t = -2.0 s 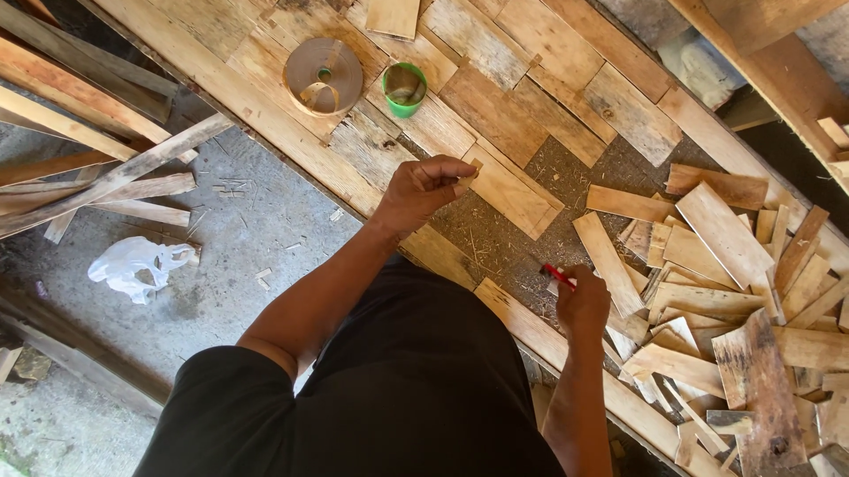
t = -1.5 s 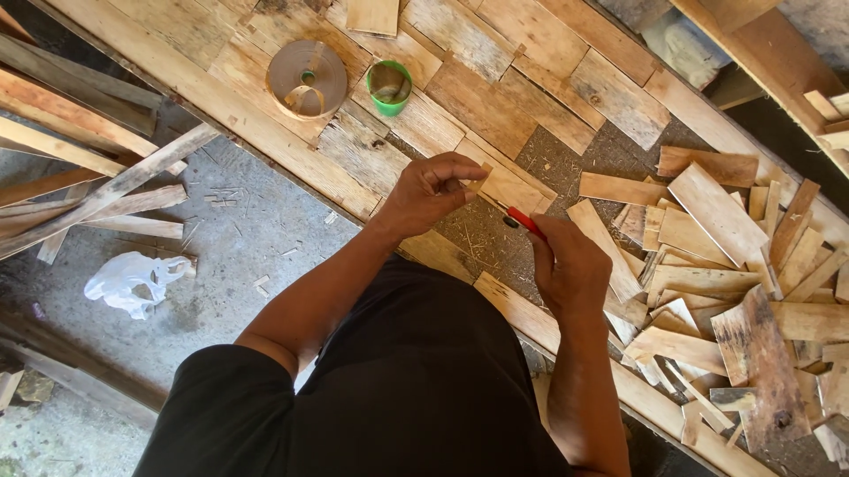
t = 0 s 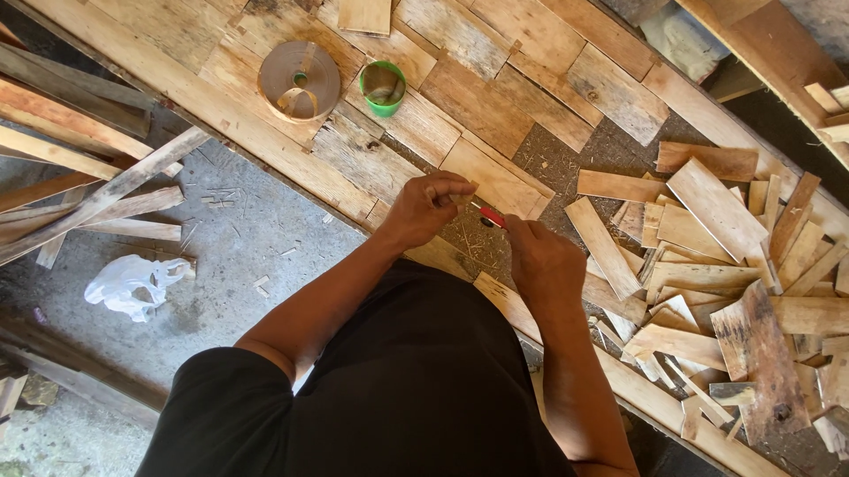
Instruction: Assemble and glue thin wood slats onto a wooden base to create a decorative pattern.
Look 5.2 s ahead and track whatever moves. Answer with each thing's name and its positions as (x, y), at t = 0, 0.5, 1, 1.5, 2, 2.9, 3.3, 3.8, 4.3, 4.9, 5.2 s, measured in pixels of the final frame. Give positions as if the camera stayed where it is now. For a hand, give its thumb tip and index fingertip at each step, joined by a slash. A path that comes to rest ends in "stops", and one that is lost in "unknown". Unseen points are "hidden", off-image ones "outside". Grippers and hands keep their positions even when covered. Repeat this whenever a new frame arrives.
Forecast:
red utility knife: (494, 216) (545, 267) (553, 286) (568, 290) stops
short piece of brown paper tape: (471, 189) (432, 177) (433, 191) (459, 191) (457, 182) (471, 129) (466, 130) (468, 127) (511, 159) (565, 201) (564, 203)
longer strip of brown paper tape: (460, 199) (426, 191) (425, 206) (447, 204) (446, 193) hidden hidden hidden hidden hidden hidden
left hand: (458, 210)/(473, 189) (431, 200)/(429, 152) (419, 175)/(418, 153) (446, 169)/(452, 142) (449, 163)/(452, 135) (445, 172)/(453, 149) (447, 172)/(452, 147) (461, 177)/(460, 142) (461, 175)/(458, 142) (447, 160)/(464, 146) (445, 159)/(464, 145)
right hand: (512, 233)/(507, 220) (552, 271)/(553, 263) (573, 284)/(576, 275) (495, 205)/(493, 200) (466, 186)/(467, 184) (478, 125)/(482, 125) (473, 125)/(478, 126) (475, 121)/(479, 121) (522, 120)/(529, 105) (537, 205)/(585, 192) (537, 206)/(584, 193)

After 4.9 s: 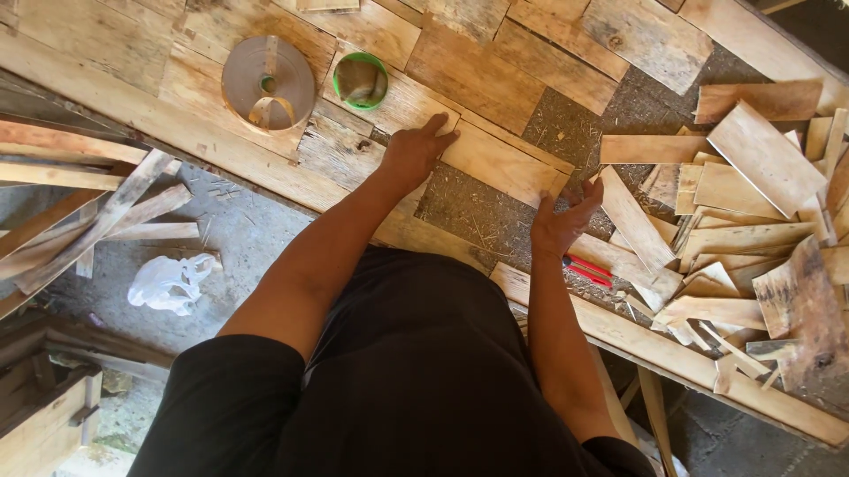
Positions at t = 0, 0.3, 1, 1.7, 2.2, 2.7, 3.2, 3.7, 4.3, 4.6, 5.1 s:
short piece of brown paper tape: (578, 189) (577, 192) (558, 193) hidden hidden (456, 117) (457, 115) stops
left hand: (437, 153)/(455, 133) (435, 152)/(455, 132) (455, 171)/(452, 130) (455, 168)/(449, 129) (454, 168)/(448, 131) (452, 166)/(447, 127) (447, 163)/(449, 128) stops
right hand: (545, 195)/(602, 179) (545, 195)/(600, 179) (540, 201)/(587, 177) (535, 204)/(573, 180) (517, 154)/(532, 142) (465, 108)/(471, 107) (465, 105)/(468, 107) (464, 104)/(468, 107) (466, 104)/(466, 106) stops

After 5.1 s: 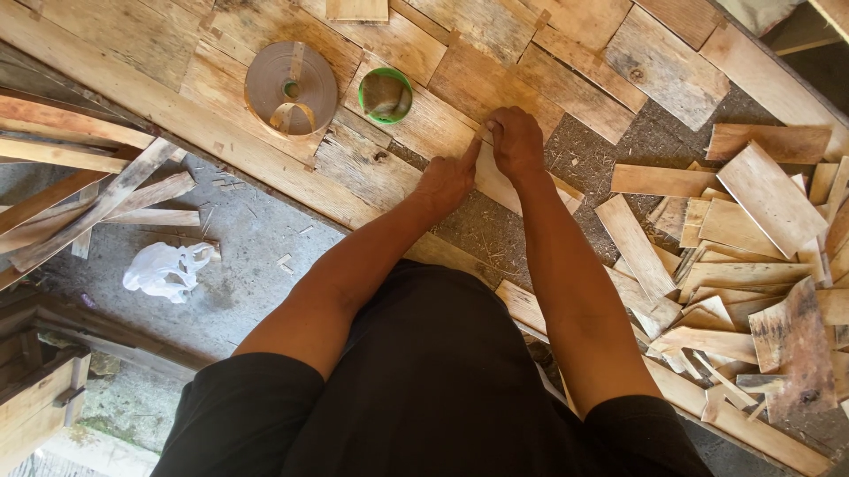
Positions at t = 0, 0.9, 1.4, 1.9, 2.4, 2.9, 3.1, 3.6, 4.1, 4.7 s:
light rectangular wood slat: (501, 183) (501, 183) (501, 183) (501, 183) (501, 183) (524, 180) (523, 179) (522, 174) (517, 172) (517, 167)
left hand: (457, 179)/(461, 159) (465, 182)/(473, 141) (456, 178)/(457, 165) (463, 182)/(469, 150) (472, 185)/(474, 154) (475, 183)/(472, 153) (467, 179)/(471, 151) (468, 182)/(469, 147) (457, 180)/(467, 146) (462, 185)/(461, 160)
right hand: (491, 120)/(489, 123) (484, 125)/(508, 93) (480, 123)/(516, 100) (476, 131)/(506, 106) (507, 148)/(520, 125) (550, 220)/(594, 202) (551, 219)/(595, 201) (546, 222)/(584, 197) (541, 223)/(579, 199) (535, 225)/(574, 200)

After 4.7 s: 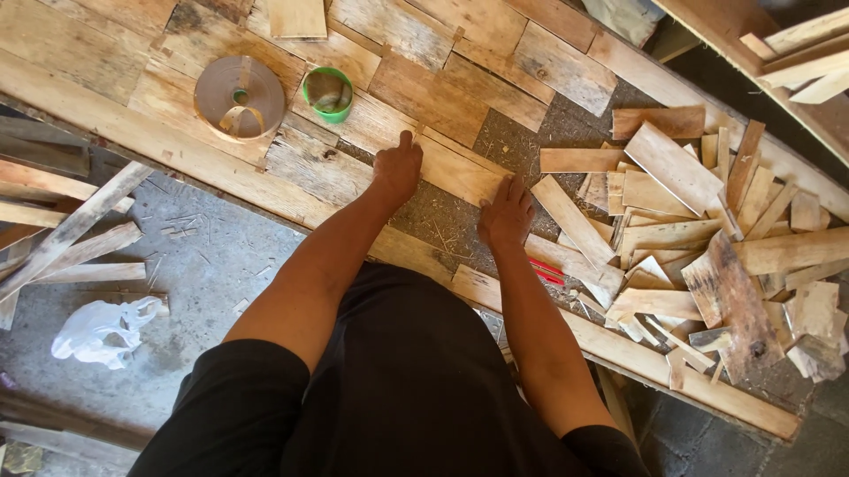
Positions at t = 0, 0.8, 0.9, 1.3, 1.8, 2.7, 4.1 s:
longer strip of brown paper tape: hidden (392, 230) (395, 236) (429, 267) (451, 279) (469, 186) (517, 66)
light rectangular wood slat: (460, 172) (478, 178) stops
left hand: (413, 174)/(408, 152) (363, 205)/(363, 183) (362, 213)/(366, 189) (391, 244)/(393, 207) (440, 276)/(427, 236) (453, 154)/(448, 117) (469, 105)/(474, 70)
right hand: (482, 202)/(510, 175) (491, 217)/(504, 187) (474, 223)/(482, 201) (446, 247)/(441, 245) (454, 282)/(461, 279) (472, 190)/(471, 185) (524, 62)/(523, 60)

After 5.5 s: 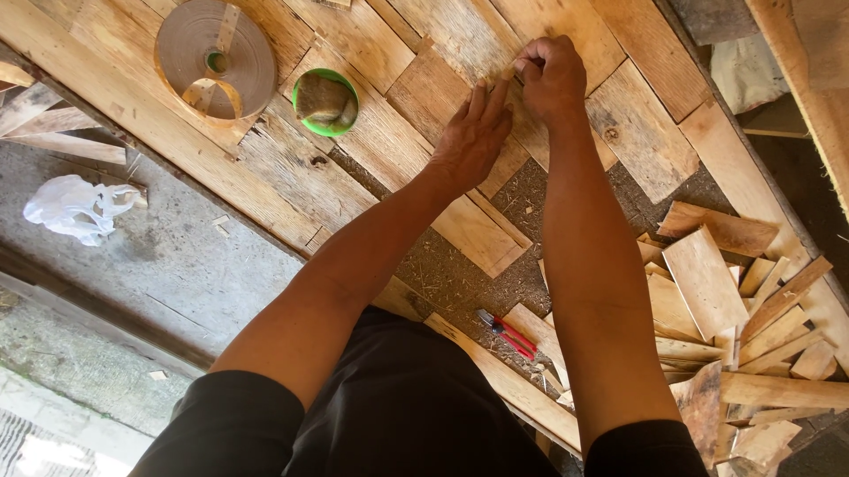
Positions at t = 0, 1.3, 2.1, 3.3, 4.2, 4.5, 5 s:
longer strip of brown paper tape: (505, 76) (507, 63) (517, 58) (515, 53) (538, 57) (538, 57) hidden
left hand: (499, 141)/(507, 104) (487, 140)/(501, 106) (494, 136)/(503, 98) (494, 135)/(505, 98) (474, 187)/(471, 159) (341, 304)/(323, 292) (308, 280)/(304, 274)
right hand: (518, 61)/(523, 63) (509, 56)/(536, 36) (498, 66)/(541, 28) (527, 66)/(546, 37) (492, 349)/(509, 341) (486, 354)/(507, 346) (431, 362)/(440, 353)

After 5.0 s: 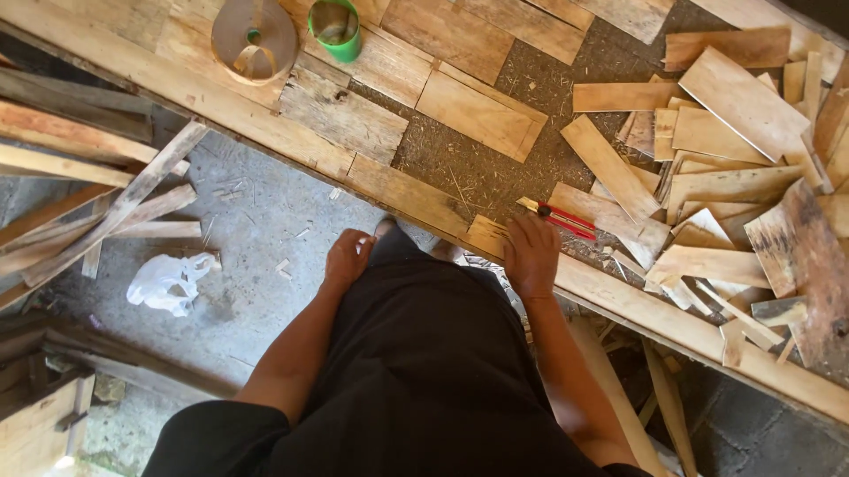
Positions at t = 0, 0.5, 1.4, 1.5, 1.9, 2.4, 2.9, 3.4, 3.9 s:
red utility knife: (564, 220) (564, 220) (564, 220) (564, 220) (564, 220) (564, 220) (564, 220) (564, 220) (529, 212)
left hand: (373, 239)/(368, 240) (348, 253)/(341, 248) (335, 272)/(330, 274) (336, 272)/(330, 274) (339, 273)/(333, 272) (360, 267)/(352, 266) (411, 237)/(410, 231) (428, 219)/(424, 181) (454, 247)/(471, 214)
right hand: (506, 241)/(510, 222) (479, 213)/(478, 207) (482, 192)/(487, 188) (487, 194)/(492, 188) (580, 213)/(586, 216) (671, 290)/(675, 278) (670, 300)/(697, 295) (574, 233)/(585, 221) (535, 222)/(534, 207)

